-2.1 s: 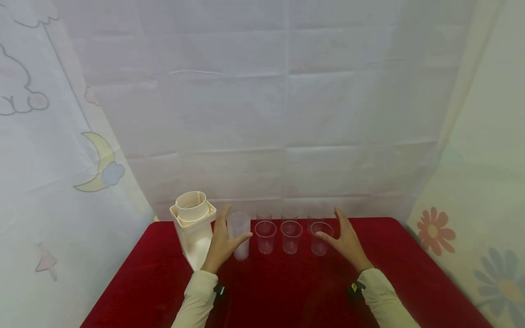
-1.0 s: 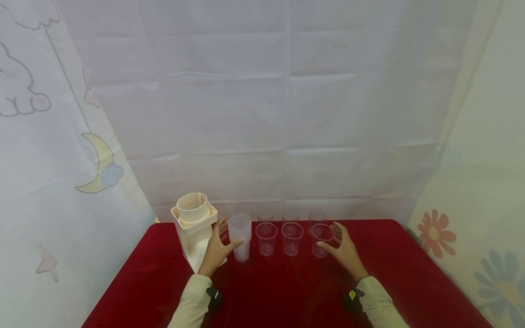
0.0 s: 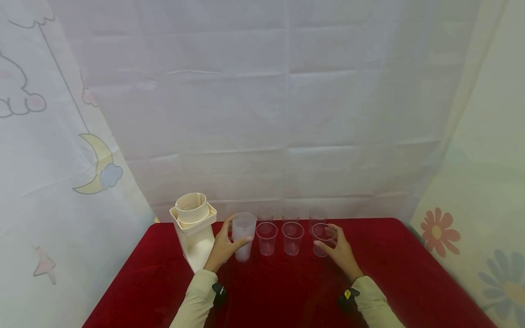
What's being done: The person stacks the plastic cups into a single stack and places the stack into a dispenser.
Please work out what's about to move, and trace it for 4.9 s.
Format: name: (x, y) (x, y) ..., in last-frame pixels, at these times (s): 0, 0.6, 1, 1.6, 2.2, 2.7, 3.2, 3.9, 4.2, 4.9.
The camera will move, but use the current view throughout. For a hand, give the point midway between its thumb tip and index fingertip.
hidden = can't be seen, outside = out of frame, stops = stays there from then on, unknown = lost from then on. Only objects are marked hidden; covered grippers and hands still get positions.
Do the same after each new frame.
clear plastic cup: (322, 240) (324, 237) (326, 235) (327, 232) (327, 228) (326, 226) (323, 222) (321, 220) (320, 220) (317, 217)
right hand: (328, 235) (331, 232) (334, 228) (335, 226) (336, 224) (334, 221) (332, 217) (330, 214) (329, 213) (325, 211)

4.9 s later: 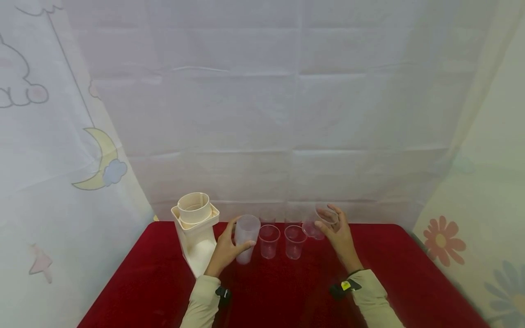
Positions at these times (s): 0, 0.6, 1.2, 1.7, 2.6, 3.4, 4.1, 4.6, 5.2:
clear plastic cup: (321, 220) (318, 218) (314, 217) (311, 216) (303, 214) (299, 212) (295, 210) (290, 210) (280, 208)
right hand: (329, 215) (327, 213) (322, 212) (320, 211) (311, 209) (307, 207) (303, 205) (298, 204) (288, 203)

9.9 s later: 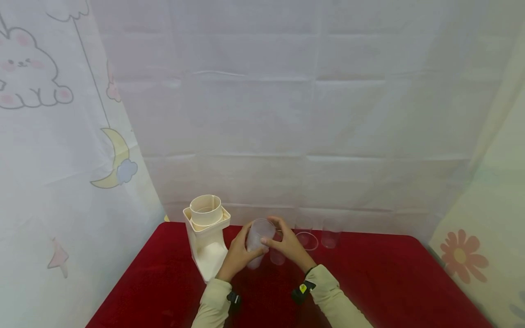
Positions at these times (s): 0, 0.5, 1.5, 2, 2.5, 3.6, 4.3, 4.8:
right hand: (272, 230) (276, 227) (288, 223) (295, 223) (301, 222) (317, 228) (319, 232) (319, 236)

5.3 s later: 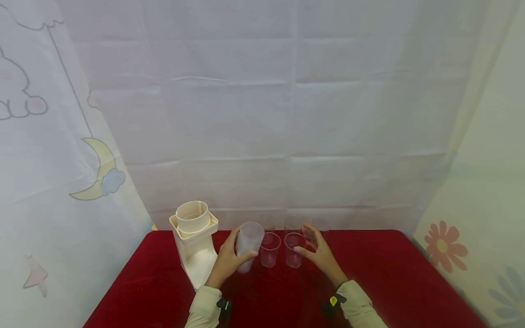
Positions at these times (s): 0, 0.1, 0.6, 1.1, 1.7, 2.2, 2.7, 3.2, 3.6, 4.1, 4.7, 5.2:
clear plastic cup: (294, 250) (294, 250) (294, 250) (295, 250) (295, 250) (296, 250) (296, 250) (295, 248) (295, 245) (295, 243) (297, 239) (300, 235)

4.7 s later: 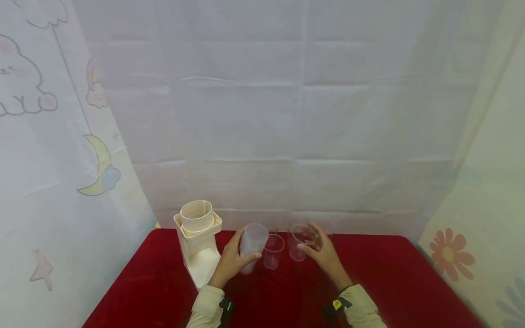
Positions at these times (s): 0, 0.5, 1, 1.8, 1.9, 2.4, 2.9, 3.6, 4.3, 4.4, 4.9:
clear plastic cup: (301, 241) (304, 238) (304, 235) (306, 231) (305, 230) (305, 226) (303, 223) (294, 223) (288, 224) stops
right hand: (310, 236) (314, 232) (313, 229) (316, 225) (316, 224) (316, 220) (314, 219) (306, 220) (300, 222) stops

